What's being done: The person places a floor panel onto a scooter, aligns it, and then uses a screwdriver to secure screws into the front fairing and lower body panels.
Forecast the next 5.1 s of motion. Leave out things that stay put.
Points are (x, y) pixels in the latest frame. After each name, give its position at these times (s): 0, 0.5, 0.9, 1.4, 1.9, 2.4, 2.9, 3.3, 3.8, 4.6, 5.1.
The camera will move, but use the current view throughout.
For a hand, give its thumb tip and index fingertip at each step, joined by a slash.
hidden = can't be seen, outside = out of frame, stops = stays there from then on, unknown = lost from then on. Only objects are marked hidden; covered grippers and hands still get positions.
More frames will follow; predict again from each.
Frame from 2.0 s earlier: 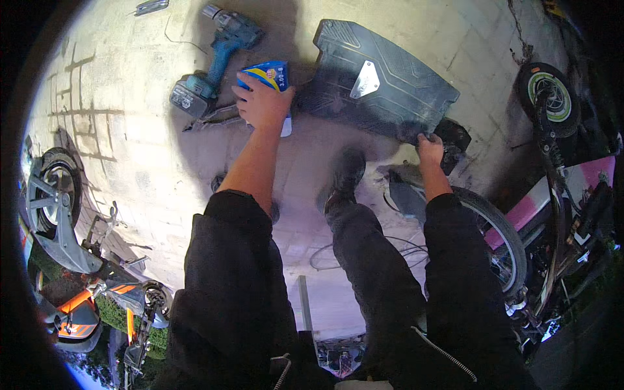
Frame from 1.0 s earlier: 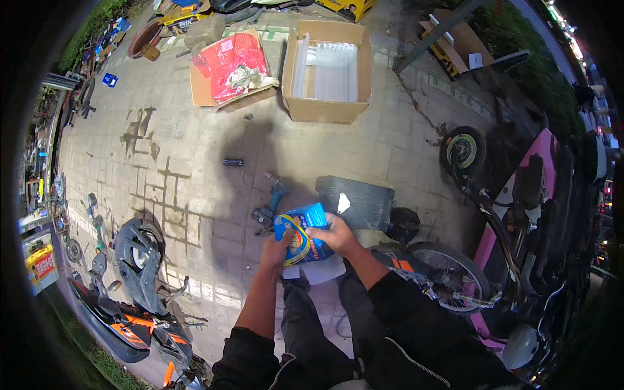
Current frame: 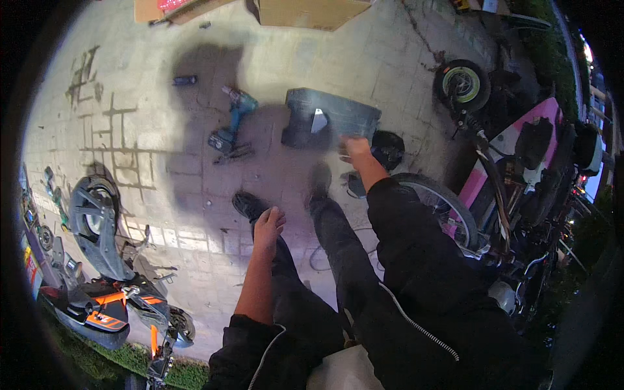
dark ribbed floor panel with silver badge: (330, 121) (317, 122) (324, 132) (288, 171) (177, 363) (173, 380) (158, 384) (168, 377) (173, 370) (168, 372) (155, 339)
left hand: (274, 207)/(279, 209) (283, 144)/(276, 139) (294, 164)/(288, 155) (278, 203)/(275, 192) (236, 337)/(226, 325) (221, 361)/(217, 357) (199, 362)/(196, 358) (201, 355)/(198, 351) (205, 350)/(202, 346) (196, 349)/(193, 344) (171, 337)/(167, 333)
right hand: (340, 135)/(341, 141) (370, 141)/(380, 141) (361, 142)/(366, 142) (346, 187)/(348, 188) (237, 260)/(240, 259) (189, 319)/(194, 314) (165, 315)/(168, 311) (151, 318)/(151, 313) (138, 298)/(134, 295) (141, 297)/(139, 290) (146, 292)/(148, 291)

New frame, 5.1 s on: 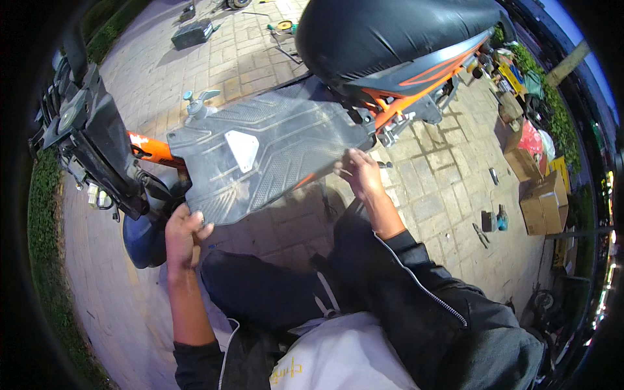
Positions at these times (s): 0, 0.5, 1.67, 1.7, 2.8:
dark ribbed floor panel with silver badge: (263, 151) (272, 131) (276, 137) (289, 140) (260, 129)
left hand: (199, 213)/(201, 200) (201, 169)/(203, 161) (188, 164)/(194, 158) (194, 162)/(199, 159) (218, 175)/(213, 174)
right hand: (355, 149)/(347, 153) (338, 133)/(333, 136) (330, 132)/(330, 137) (335, 133)/(333, 139) (364, 218)/(360, 222)

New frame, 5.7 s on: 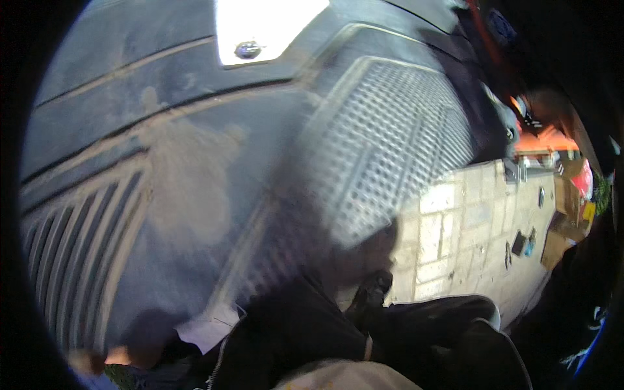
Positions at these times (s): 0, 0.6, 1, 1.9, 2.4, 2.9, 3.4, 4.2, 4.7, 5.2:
dark ribbed floor panel with silver badge: (263, 127) (346, 120) (365, 122) (338, 110) (330, 118) (337, 141) (399, 119) stops
dark front fairing with orange stripes: hidden hidden (483, 352) (483, 352) (483, 352) (483, 352) (483, 352) (485, 352) (485, 344) (504, 350)

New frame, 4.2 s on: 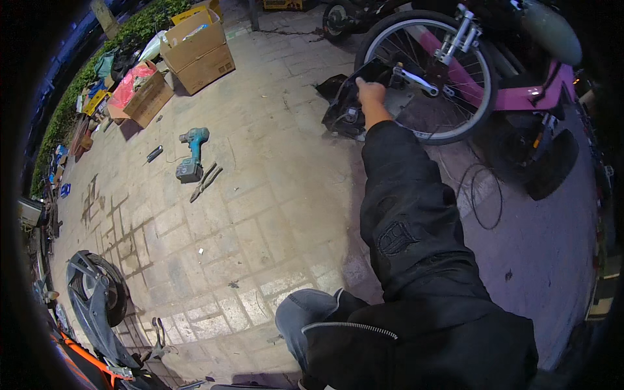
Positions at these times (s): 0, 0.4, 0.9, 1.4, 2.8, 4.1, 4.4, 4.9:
dark front fairing with orange stripes: (355, 103) (347, 104) (310, 95) (163, 332) hidden hidden hidden hidden
left hand: outside outside outside (189, 372)/(184, 369) unknown
right hand: (352, 81)/(356, 89) (346, 68)/(355, 74) (309, 71)/(314, 75) (170, 318)/(174, 316) unknown

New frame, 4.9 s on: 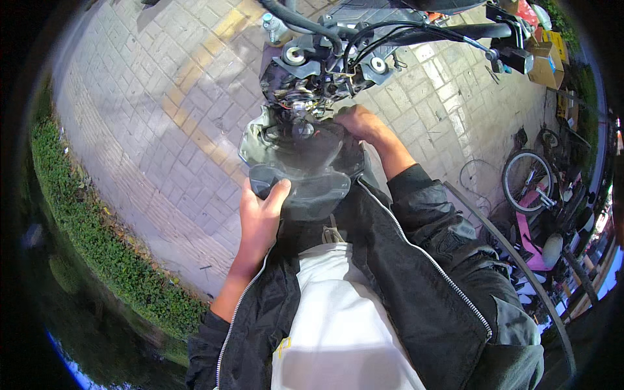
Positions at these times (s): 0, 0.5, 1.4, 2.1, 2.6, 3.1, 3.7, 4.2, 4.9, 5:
dark front fairing with orange stripes: (300, 164) (329, 137) (338, 96) (318, 109) (323, 101) (329, 95) (344, 95) (349, 93) (333, 95) (331, 94)
left hand: (284, 184)/(277, 174) (326, 127)/(313, 130) (316, 75)/(311, 88) (267, 91)/(254, 78) (263, 74)/(267, 71) (300, 81)/(264, 60) (329, 94)/(272, 55) (317, 77)/(274, 51) (281, 125)/(307, 118) (282, 124)/(305, 112)
right hand: (334, 118)/(340, 121) (383, 108)/(363, 112) (385, 84)/(381, 86) (377, 89)/(368, 82) (381, 89)/(362, 83) (388, 86)/(369, 77) (357, 93)/(359, 86) (375, 92)/(373, 84) (402, 77)/(391, 71) (419, 73)/(401, 69)

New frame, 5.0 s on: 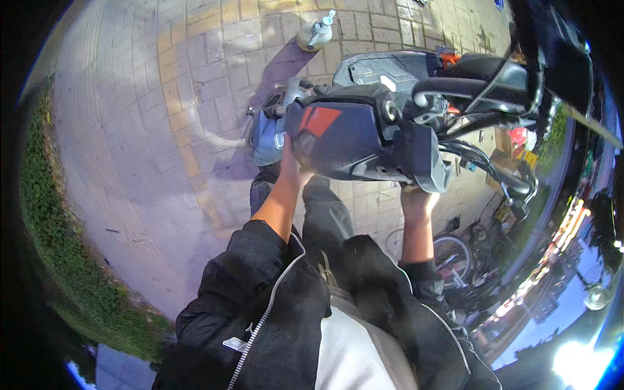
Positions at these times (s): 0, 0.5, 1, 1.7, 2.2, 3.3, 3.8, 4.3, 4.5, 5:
dark front fairing with orange stripes: (356, 138) (360, 136) (362, 136) (371, 137) (327, 129) (331, 114) hidden hidden hidden hidden
scooter handlebar and steering assembly: (434, 97) (434, 97) (434, 97) (434, 97) (413, 108) (404, 85) (404, 85) hidden hidden hidden
left hand: (284, 135)/(311, 134) (283, 127)/(312, 128) (288, 122)/(295, 113) (354, 140)/(312, 99) (315, 107)/(283, 105) (328, 125)/(288, 119) (452, 160)/(426, 147) (486, 144)/(472, 133) (499, 137)/(488, 126) (497, 166)/(490, 161)
right hand: (445, 172)/(431, 158) (439, 189)/(462, 167) (427, 181)/(456, 157) (526, 219)/(522, 207) (522, 212)/(519, 201) (480, 204)/(477, 198) (427, 276)/(420, 276) (454, 260)/(449, 261) (459, 257)/(455, 258) (471, 244)/(468, 245)

